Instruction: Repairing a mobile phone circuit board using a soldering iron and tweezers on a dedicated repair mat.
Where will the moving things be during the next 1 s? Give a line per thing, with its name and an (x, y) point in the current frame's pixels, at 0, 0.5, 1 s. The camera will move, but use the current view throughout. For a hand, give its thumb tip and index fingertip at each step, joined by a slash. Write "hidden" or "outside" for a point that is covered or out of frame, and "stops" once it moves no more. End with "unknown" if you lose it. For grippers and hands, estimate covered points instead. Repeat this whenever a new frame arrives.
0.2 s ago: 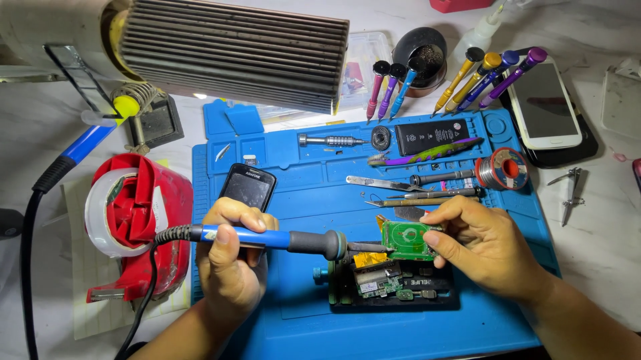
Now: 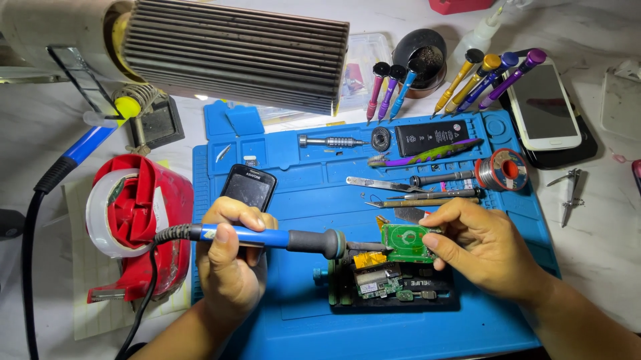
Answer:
left hand: (228, 226)/(259, 231) (227, 225)/(260, 230) (217, 216)/(252, 219)

